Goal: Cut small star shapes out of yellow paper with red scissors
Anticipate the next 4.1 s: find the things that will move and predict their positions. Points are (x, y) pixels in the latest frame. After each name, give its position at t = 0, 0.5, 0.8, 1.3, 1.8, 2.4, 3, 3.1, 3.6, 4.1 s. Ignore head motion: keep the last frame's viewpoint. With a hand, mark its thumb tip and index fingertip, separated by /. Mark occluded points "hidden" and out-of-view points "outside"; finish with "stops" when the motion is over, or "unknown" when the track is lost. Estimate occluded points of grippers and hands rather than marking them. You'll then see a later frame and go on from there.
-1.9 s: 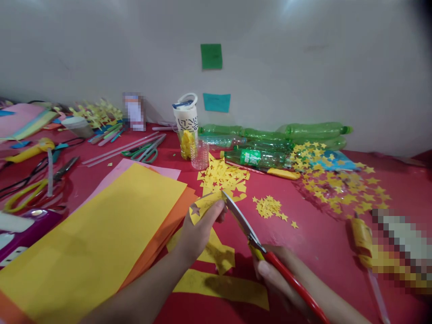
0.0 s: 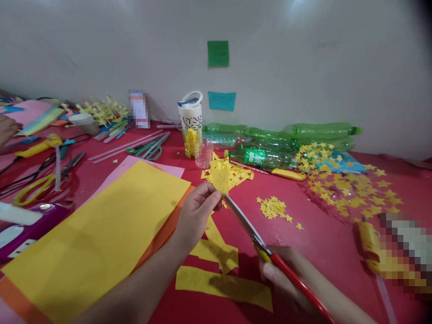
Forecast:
yellow paper strip with star cutouts: (218, 180) (221, 180) (223, 180) (224, 181) (225, 180) (223, 180) (214, 189) (215, 188) (215, 187) (224, 180)
left hand: (220, 192)/(221, 205) (221, 194)/(221, 205) (223, 194)/(222, 206) (223, 194)/(222, 205) (222, 195)/(221, 205) (223, 195)/(222, 206) (227, 200)/(229, 211) (227, 200)/(229, 212) (227, 200)/(229, 209) (220, 193)/(222, 201)
right hand: (261, 267)/(277, 282) (262, 262)/(275, 285) (262, 259)/(275, 283) (259, 254)/(279, 278) (259, 254)/(279, 277) (259, 256)/(277, 278) (260, 263)/(276, 281) (261, 260)/(276, 282) (262, 255)/(276, 282) (260, 255)/(276, 279)

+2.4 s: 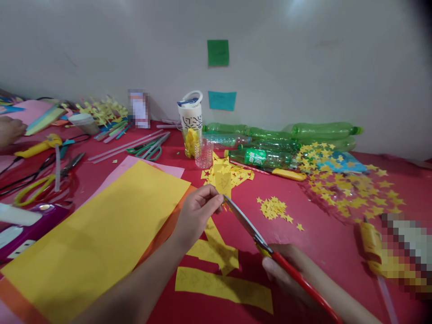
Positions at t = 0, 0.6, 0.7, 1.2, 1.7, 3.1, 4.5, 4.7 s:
yellow paper strip with star cutouts: (223, 181) (214, 189) (215, 189) (215, 188) (224, 180) (225, 181) (237, 189) (236, 189)
left hand: (222, 196)/(222, 206) (227, 201)/(229, 212) (227, 201)/(229, 213) (227, 201)/(229, 210) (220, 194)/(221, 202) stops

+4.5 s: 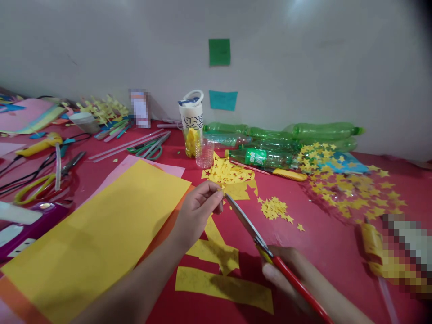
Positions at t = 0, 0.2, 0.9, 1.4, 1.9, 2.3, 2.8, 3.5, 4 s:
yellow paper strip with star cutouts: (238, 189) (237, 189) (240, 193) (242, 194) (242, 198) (240, 199) (241, 200) (235, 182) (234, 185)
left hand: (221, 191)/(224, 199) (222, 192)/(223, 201) (225, 196)/(226, 205) (225, 196)/(225, 207) (226, 196)/(225, 206) (224, 196)/(226, 206) (224, 196)/(225, 207) (225, 198)/(224, 203) (226, 200)/(222, 207)
right hand: (258, 264)/(278, 279) (257, 261)/(277, 277) (263, 264)/(270, 287) (259, 257)/(276, 284) (260, 256)/(280, 279) (261, 258)/(281, 281) (262, 258)/(285, 279) (262, 257)/(279, 278) (262, 260)/(279, 281)

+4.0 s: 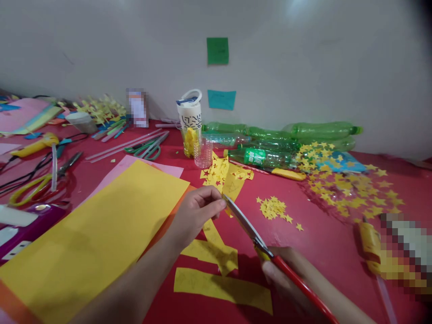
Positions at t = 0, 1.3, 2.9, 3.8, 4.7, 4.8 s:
red-handled scissors: (268, 251) (268, 253) (300, 204) (271, 232) (266, 252) (265, 251)
yellow paper strip with star cutouts: (232, 185) (227, 187) (241, 215) (226, 193) (221, 200) (221, 201)
left hand: (225, 200)/(221, 208) (225, 203)/(221, 210) (243, 219)/(235, 217) (229, 204)/(225, 212) (223, 200)/(224, 208) (223, 200)/(224, 207)
right hand: (260, 260)/(277, 281) (259, 261)/(277, 282) (280, 211)/(287, 220) (256, 246)/(268, 253) (250, 258)/(269, 274) (249, 262)/(268, 278)

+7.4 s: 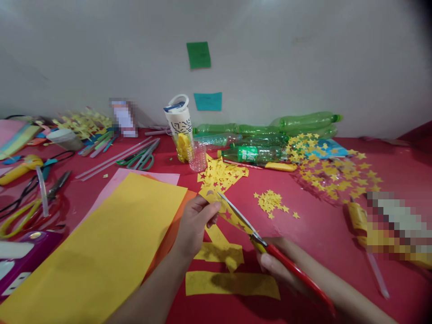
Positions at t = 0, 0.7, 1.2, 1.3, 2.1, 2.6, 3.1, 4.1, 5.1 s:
yellow paper strip with star cutouts: (226, 210) (228, 208) (228, 207) (228, 207) (210, 204) (212, 199) (214, 191) (210, 202) (210, 202)
left hand: (218, 203)/(216, 212) (220, 203)/(219, 218) (219, 203)/(219, 217) (219, 203)/(219, 217) (212, 196)/(213, 201) (218, 199)/(220, 202) (217, 193)/(214, 200) (215, 195)/(213, 202) (214, 196)/(213, 202)
right hand: (258, 255)/(275, 271) (252, 252)/(264, 274) (246, 252)/(267, 269) (248, 252)/(267, 268) (254, 252)/(270, 271) (249, 248)/(268, 267) (250, 245)/(269, 264) (252, 256)/(269, 270) (254, 250)/(273, 265)

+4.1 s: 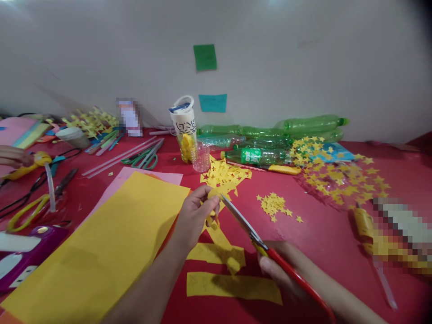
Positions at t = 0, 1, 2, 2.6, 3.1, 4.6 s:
yellow paper strip with star cutouts: (213, 202) (213, 203) (220, 213) (220, 213) (218, 201) (216, 197)
left hand: (219, 197)/(216, 203) (218, 197)/(216, 203) (223, 202)/(224, 208) (224, 202)/(225, 209) (217, 197)/(214, 191) (210, 195)/(213, 211)
right hand: (255, 258)/(272, 274) (257, 253)/(275, 269) (258, 259)/(275, 274) (253, 253)/(276, 273) (255, 246)/(274, 265) (249, 254)/(270, 267)

